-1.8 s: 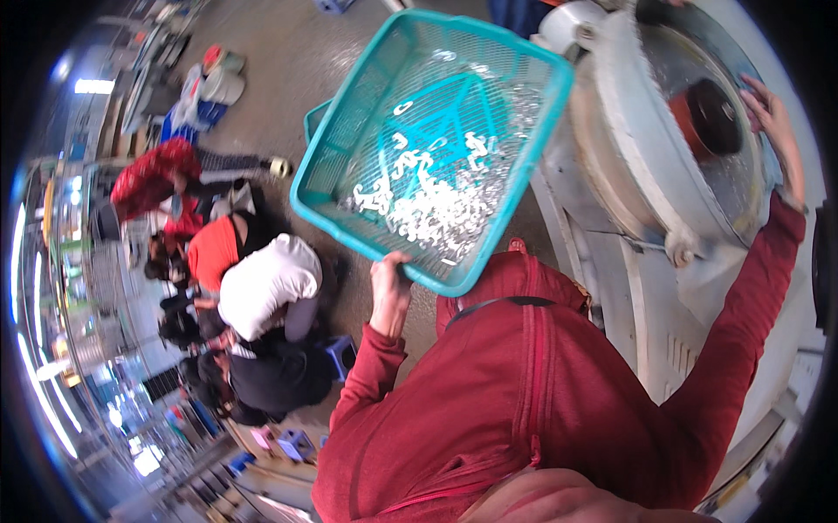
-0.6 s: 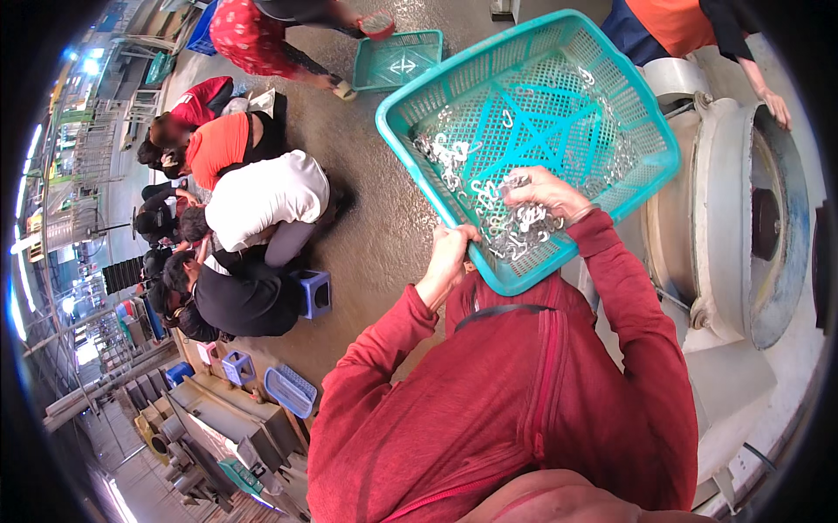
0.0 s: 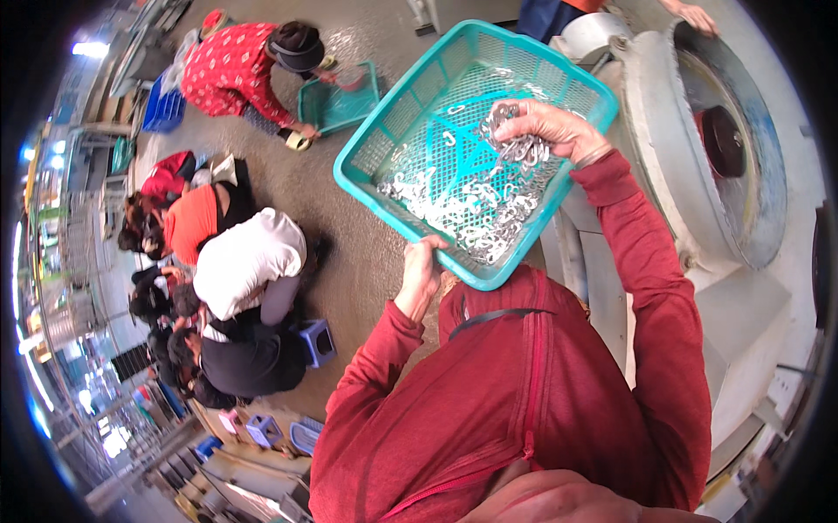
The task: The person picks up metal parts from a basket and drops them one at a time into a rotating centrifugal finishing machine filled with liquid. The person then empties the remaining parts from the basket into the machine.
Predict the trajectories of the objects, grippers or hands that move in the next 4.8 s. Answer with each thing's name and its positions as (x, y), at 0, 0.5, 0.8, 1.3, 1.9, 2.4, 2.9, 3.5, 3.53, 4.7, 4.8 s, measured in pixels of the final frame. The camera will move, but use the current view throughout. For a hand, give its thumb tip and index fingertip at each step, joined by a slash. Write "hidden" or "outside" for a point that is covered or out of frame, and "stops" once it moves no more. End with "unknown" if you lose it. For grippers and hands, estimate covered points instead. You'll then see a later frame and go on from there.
teal plastic basket: (474, 150) (482, 137) (486, 139) (472, 141) (454, 160) (452, 173) (458, 153) (480, 134) (481, 133) (486, 132) (489, 134)
handful of metal hooks: (519, 136) (769, 171) (753, 240) (768, 157) hidden hidden hidden hidden hidden hidden hidden
handful of metal hooks: hidden hidden hidden hidden hidden hidden (453, 232) (511, 177) (523, 169) (755, 117) (768, 141)
left hand: (437, 243)/(440, 243) (428, 242)/(427, 226) (426, 245)/(425, 220) (435, 256)/(431, 236) (436, 257)/(432, 255) (446, 268)/(444, 264) (427, 267)/(421, 262) (436, 250)/(431, 235) (438, 249)/(433, 233) (454, 250)/(451, 233) (454, 250)/(449, 231)
right hand: (502, 135)/(492, 126) (775, 160)/(765, 129) (769, 218)/(768, 210) (774, 141)/(776, 143) (693, 64)/(685, 56) (469, 178)/(487, 142) (461, 243)/(453, 229) (514, 184)/(492, 160) (526, 178)/(501, 153) (759, 108)/(758, 106) (772, 131)/(772, 129)

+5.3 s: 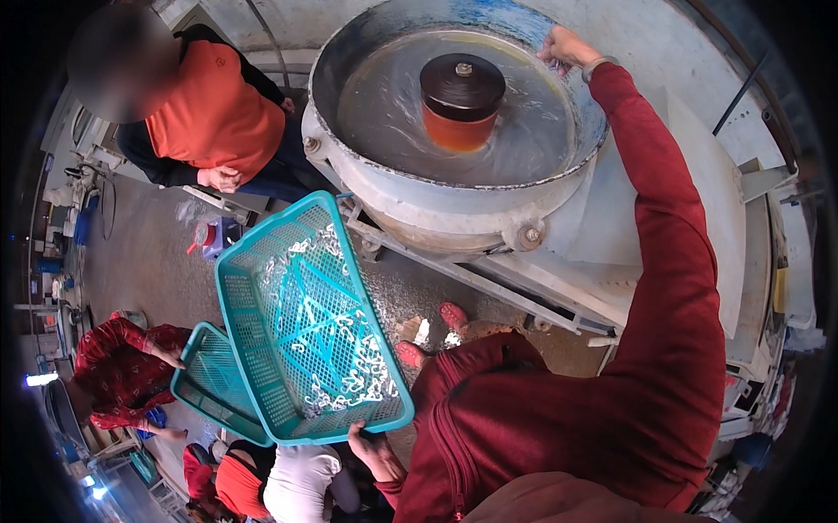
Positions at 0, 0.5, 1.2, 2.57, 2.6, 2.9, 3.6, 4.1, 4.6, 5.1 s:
teal plastic basket: (312, 320) (318, 336) (324, 354) (302, 305) (303, 306) (301, 306) (299, 303) (297, 335) (290, 328) (293, 325)
handful of metal hooks: hidden hidden (397, 378) (399, 65) (406, 64) (434, 14) (576, 76) hidden hidden hidden
left hand: (362, 425)/(350, 407) (371, 409)/(366, 408) (384, 404)/(379, 402) (353, 399)/(350, 393) (353, 401)/(350, 395) (355, 405)/(342, 392) (351, 401)/(340, 387) (360, 390)/(358, 391) (369, 400)/(366, 396) (366, 403)/(363, 405)
right hand: (538, 64)/(543, 63) (445, 179)/(397, 167) (418, 378)/(379, 369) (404, 50)/(401, 47) (407, 48)/(403, 46) (428, 11)/(429, 8) (568, 65)/(574, 71) (437, 159)/(390, 137) (249, 238)/(262, 213) (310, 299)/(300, 286)

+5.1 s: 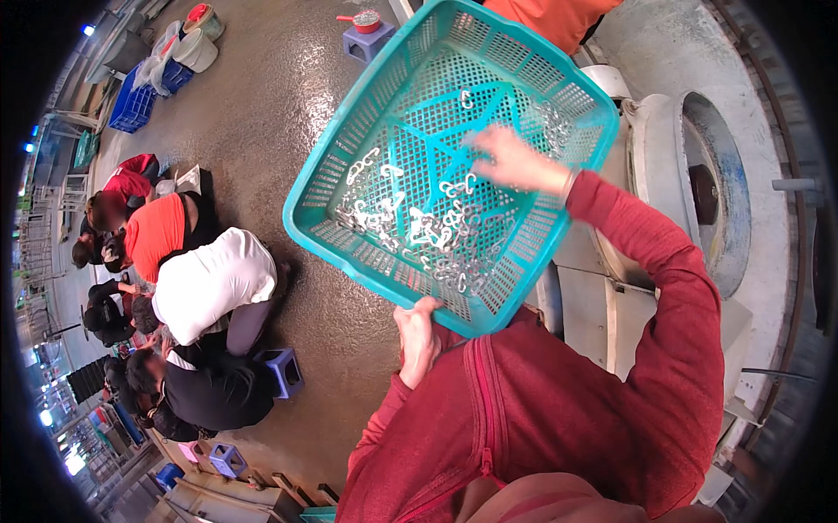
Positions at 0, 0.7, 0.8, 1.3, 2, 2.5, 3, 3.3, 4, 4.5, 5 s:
teal plastic basket: (452, 163) (445, 184) (447, 184) (464, 158) (472, 152) (469, 143) (476, 148) (465, 155) (445, 187) (435, 173) (441, 159)
handful of metal hooks: hidden hidden hidden (453, 250) (743, 140) (745, 149) hidden hidden hidden hidden hidden
left hand: (436, 300)/(431, 298) (445, 298)/(443, 298) (440, 302)/(436, 302) (414, 294)/(406, 287) (425, 293)/(419, 276) (440, 297)/(426, 272) (428, 292)/(416, 265) (438, 286)/(432, 284) (444, 304)/(440, 291) (416, 296)/(412, 282) (409, 282)/(409, 277)
right hand: (481, 162)/(478, 142) (449, 256)/(454, 212) (438, 275)/(425, 246) (442, 263)/(441, 254) (740, 141)/(728, 122) (751, 144)/(751, 143) (742, 247)/(740, 243) (746, 216)/(742, 204) (353, 190)/(351, 159) (449, 281)/(412, 267) (453, 297)/(418, 265)

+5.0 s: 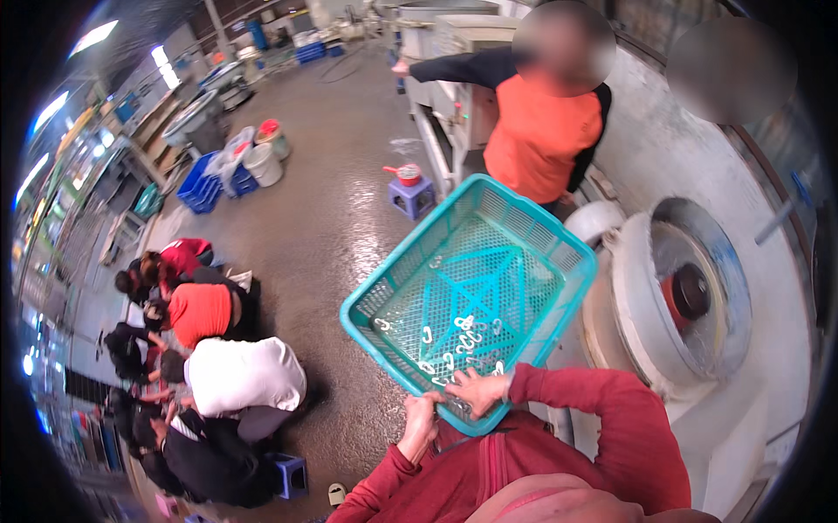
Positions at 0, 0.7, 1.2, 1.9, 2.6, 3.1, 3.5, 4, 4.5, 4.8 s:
handful of metal hooks: (461, 399) (468, 392) (479, 343) (479, 337) (475, 346) (477, 348) (482, 329) (686, 251) (733, 263) (740, 319)
left hand: (440, 397)/(440, 393) (444, 400)/(443, 391) (440, 393)/(438, 386) (441, 389)/(438, 385) (442, 392)/(442, 389) (442, 390)/(442, 387) (434, 390)/(433, 384) (433, 391)/(431, 378) (438, 411)/(430, 391) (426, 405)/(419, 385)
right hand: (476, 415)/(447, 388) (463, 394)/(461, 376) (471, 341)/(478, 337) (471, 340)/(478, 336) (468, 348)/(475, 341) (469, 340)/(473, 335) (484, 311)/(479, 313) (695, 237)/(689, 234) (744, 254)/(743, 256) (748, 297)/(746, 300)

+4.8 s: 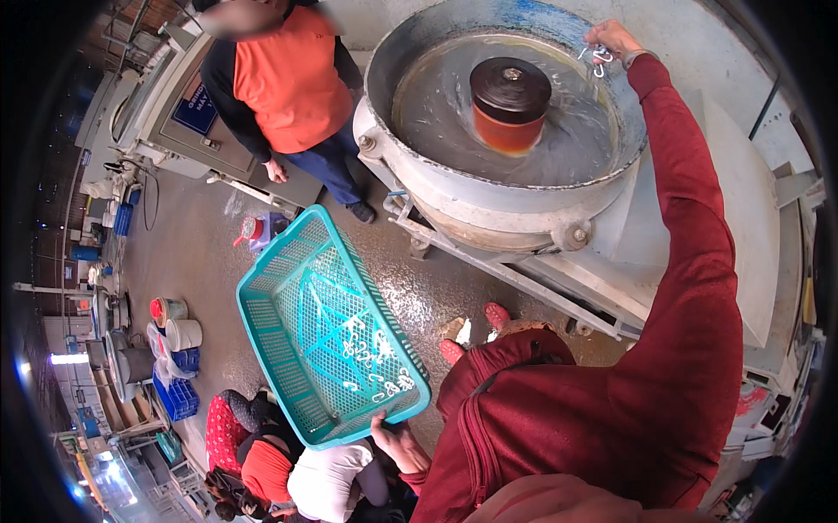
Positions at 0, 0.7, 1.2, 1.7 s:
teal plastic basket: (333, 329) (318, 322) (323, 338) (332, 357)
handful of metal hooks: (598, 56) (506, 135) hidden hidden
left hand: (384, 416)/(372, 401) (378, 413)/(366, 399) (390, 407)/(381, 401) (401, 410)/(395, 409)
right hand: (585, 30)/(587, 33) (504, 133)/(494, 131) (326, 155)/(302, 144) (413, 381)/(384, 362)

